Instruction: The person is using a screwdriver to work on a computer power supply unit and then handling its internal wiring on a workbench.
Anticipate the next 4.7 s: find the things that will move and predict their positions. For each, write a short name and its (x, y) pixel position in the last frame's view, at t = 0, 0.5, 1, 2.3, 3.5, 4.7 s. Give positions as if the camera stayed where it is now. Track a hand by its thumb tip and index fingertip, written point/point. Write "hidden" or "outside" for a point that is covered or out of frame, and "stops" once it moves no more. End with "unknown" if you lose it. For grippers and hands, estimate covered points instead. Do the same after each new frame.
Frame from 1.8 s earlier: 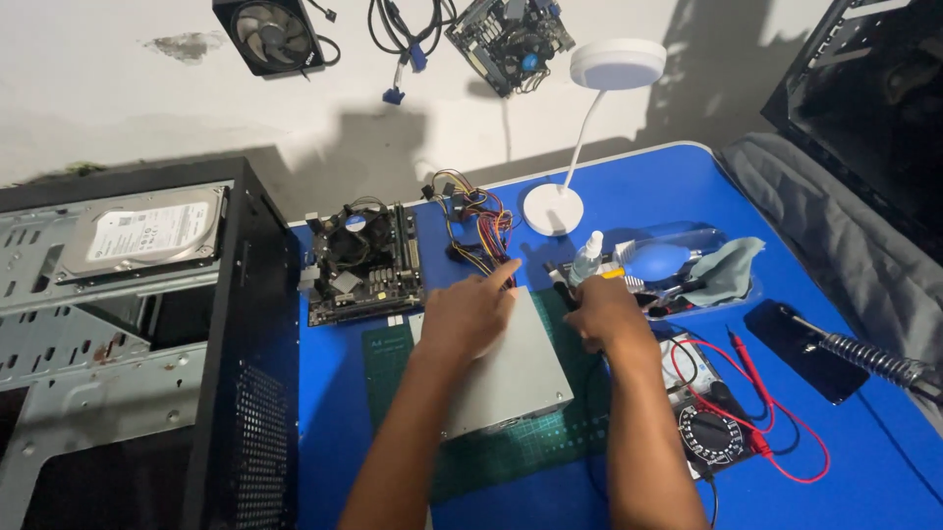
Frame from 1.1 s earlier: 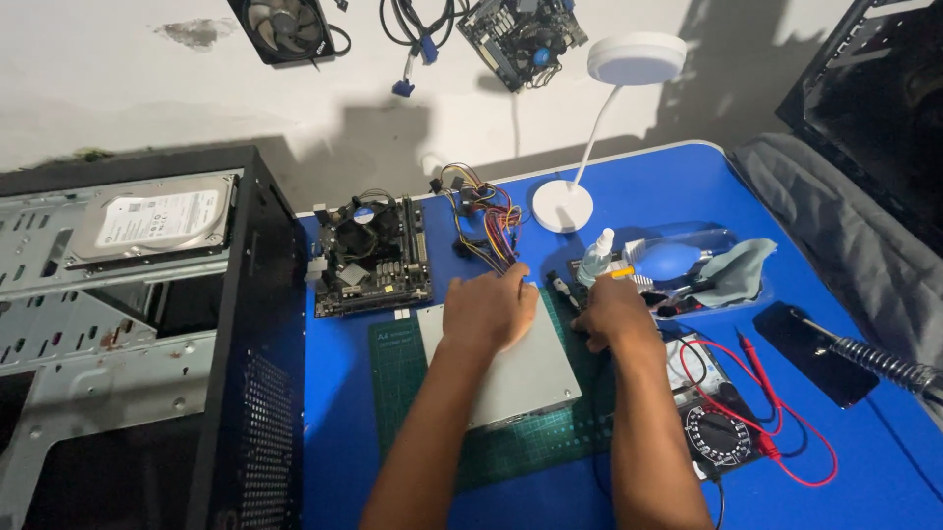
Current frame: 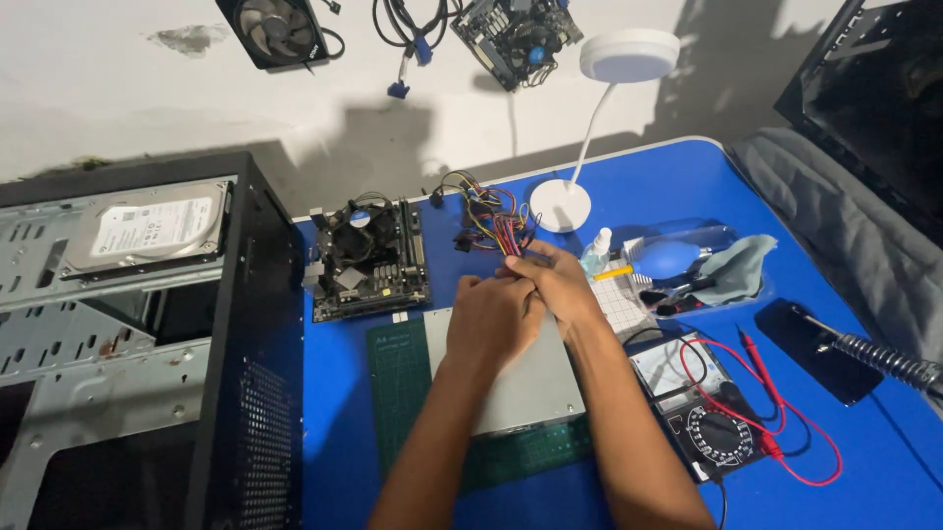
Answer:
multicolored power supply wire bundle: (497, 224) (497, 227) (503, 220) (500, 210) (482, 225) (479, 209)
left hand: (534, 297)/(531, 303) (492, 238)/(469, 250) (501, 183)/(456, 212) (489, 248)/(474, 202) (435, 202)/(438, 210) (456, 239)/(464, 215)
right hand: (508, 257)/(517, 246) (500, 267)/(500, 261) (508, 271)/(499, 249) (522, 246)/(524, 212) (527, 247)/(509, 221) (455, 294)/(474, 232)

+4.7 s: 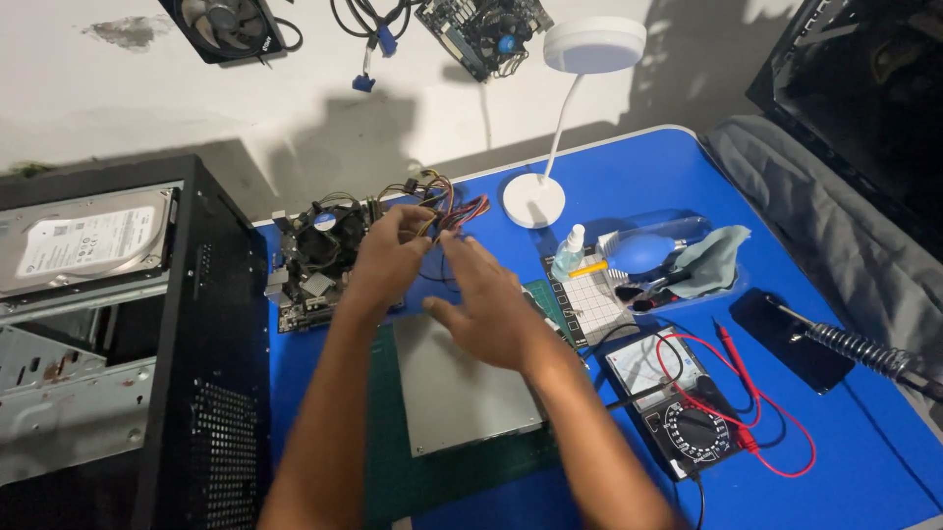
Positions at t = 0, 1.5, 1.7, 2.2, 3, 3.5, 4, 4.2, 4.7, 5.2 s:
multicolored power supply wire bundle: (446, 211) (455, 210) (461, 207) (472, 212) (470, 227) (474, 231) (478, 233) (477, 228) (469, 220) (462, 228)
left hand: (425, 242)/(433, 216) (449, 239)/(448, 214) (447, 241)/(448, 218) (454, 256)/(452, 238) (450, 258)/(450, 232) (468, 267)/(457, 222) (467, 249)/(459, 221) (466, 250)/(455, 222) (466, 234)/(448, 206) (399, 264)/(406, 251)
right hand: (422, 304)/(441, 236) (483, 262)/(470, 257) (497, 230)/(500, 224) (522, 213)/(533, 184) (483, 242)/(476, 219) (485, 239)/(492, 219) (485, 240)/(502, 225) (480, 245)/(500, 222) (458, 267)/(471, 235) (462, 272)/(483, 238)

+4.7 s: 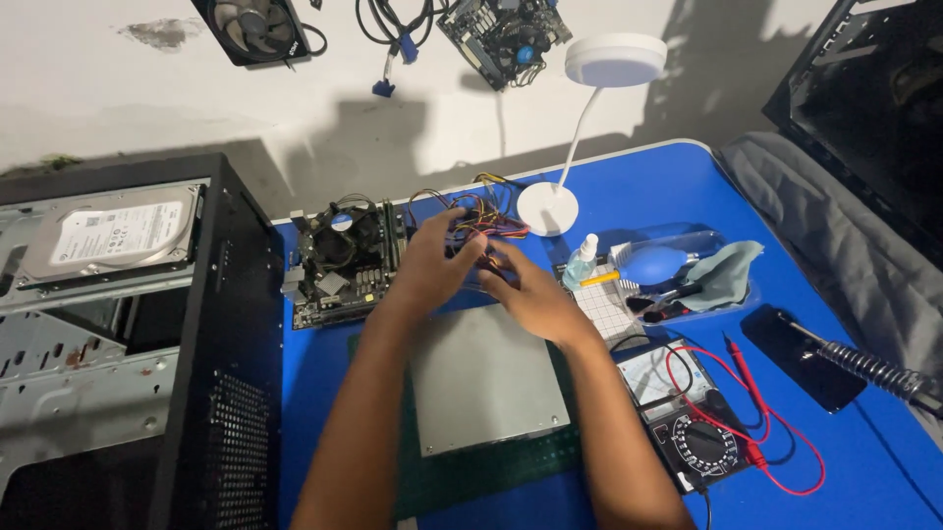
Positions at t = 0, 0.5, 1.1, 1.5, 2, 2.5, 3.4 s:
left hand: (481, 239)/(464, 211) (414, 266)/(421, 254) (365, 326)/(366, 307) (366, 314)/(369, 302) stops
right hand: (473, 270)/(486, 240) (477, 276)/(497, 243) (456, 290)/(465, 258) (425, 330)/(425, 305) (426, 333)/(426, 307) (425, 335)/(423, 310) (443, 339)/(443, 299)

